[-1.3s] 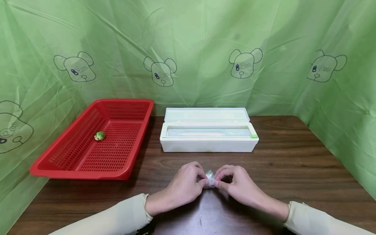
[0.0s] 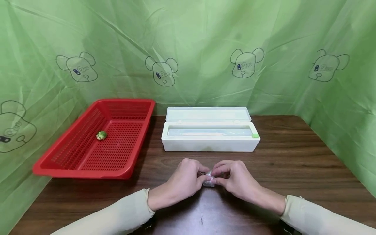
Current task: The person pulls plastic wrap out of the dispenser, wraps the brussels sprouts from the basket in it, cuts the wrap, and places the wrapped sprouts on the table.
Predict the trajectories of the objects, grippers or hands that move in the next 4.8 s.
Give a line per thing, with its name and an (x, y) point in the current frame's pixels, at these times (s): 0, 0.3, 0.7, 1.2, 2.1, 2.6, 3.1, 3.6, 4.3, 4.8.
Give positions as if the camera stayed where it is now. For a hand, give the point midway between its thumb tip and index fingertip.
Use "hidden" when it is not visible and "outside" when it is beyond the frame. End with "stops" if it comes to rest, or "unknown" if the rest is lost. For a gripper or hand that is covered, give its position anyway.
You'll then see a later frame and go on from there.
plastic-wrapped brussels sprout: (209, 179) (209, 179) (210, 179) (210, 178) (212, 172) (209, 172) (209, 175) (208, 175) (210, 174) (223, 170)
left hand: (211, 177) (210, 178) (209, 177) (208, 177) (210, 175) (209, 175) (209, 178) (208, 178) (209, 178) (217, 171)
right hand: (210, 181) (209, 181) (210, 179) (212, 180) (212, 175) (210, 177) (209, 179) (208, 179) (209, 178) (224, 172)

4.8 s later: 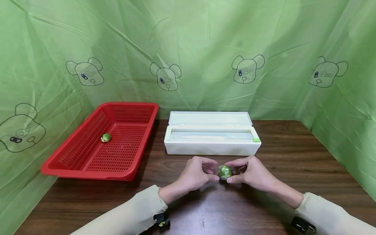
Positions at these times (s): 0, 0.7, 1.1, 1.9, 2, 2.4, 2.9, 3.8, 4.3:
plastic-wrapped brussels sprout: (224, 172) (242, 168) (253, 167) (276, 161) (278, 160) (281, 158) (280, 159) (283, 164) (283, 164)
left hand: (218, 173) (239, 172) (246, 173) (270, 173) (271, 172) (272, 171) (265, 170) (258, 171) (230, 168)
right hand: (225, 174) (245, 169) (256, 167) (280, 161) (281, 160) (285, 158) (284, 158) (285, 156) (254, 163)

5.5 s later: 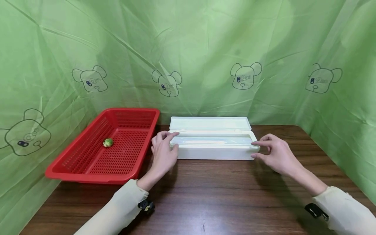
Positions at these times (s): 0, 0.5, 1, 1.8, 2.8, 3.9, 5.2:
clear plastic wrap sheet: hidden hidden (214, 142) (213, 137) (213, 136) (214, 132) (214, 127)
left hand: (176, 139) (183, 138) (182, 138) (180, 132) (178, 134) (177, 124) (175, 115)
right hand: (252, 151) (250, 147) (249, 148) (248, 135) (246, 135) (249, 127) (256, 119)

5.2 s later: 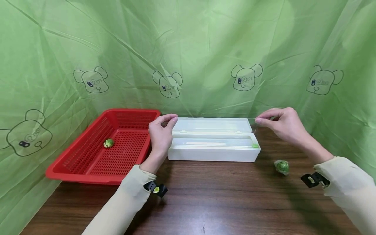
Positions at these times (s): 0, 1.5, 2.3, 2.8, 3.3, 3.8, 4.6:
clear plastic wrap sheet: (214, 129) (215, 121) (217, 118) (217, 116) (219, 117) (220, 125) (220, 157)
left hand: (175, 116) (170, 104) (168, 98) (166, 95) (164, 96) (161, 107) (161, 155)
right hand: (256, 120) (269, 106) (276, 100) (282, 97) (290, 100) (299, 118) (300, 171)

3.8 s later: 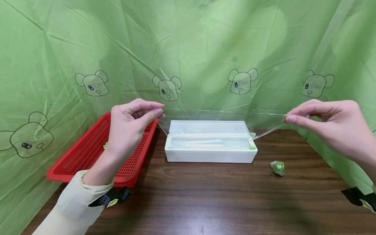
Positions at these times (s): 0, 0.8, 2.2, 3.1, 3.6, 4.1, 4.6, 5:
clear plastic wrap sheet: (217, 127) (217, 157) (214, 186) (214, 190) stops
left hand: (161, 109) (161, 154) (171, 215) (173, 231) (175, 199) (174, 195) (173, 193) (174, 192)
right hand: (291, 120) (293, 170) (268, 222) (262, 221) (254, 204) (254, 198) (254, 191) (251, 193)

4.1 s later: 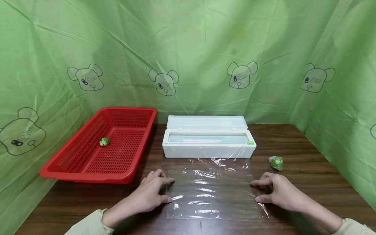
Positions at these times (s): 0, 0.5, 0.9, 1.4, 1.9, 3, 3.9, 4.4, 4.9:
left hand: (172, 192) (171, 190) (171, 189) (172, 187) (170, 189) (145, 124) (119, 117) (110, 133) (101, 142)
right hand: (252, 195) (253, 188) (250, 189) (250, 188) (249, 189) (250, 188) (247, 186) stops

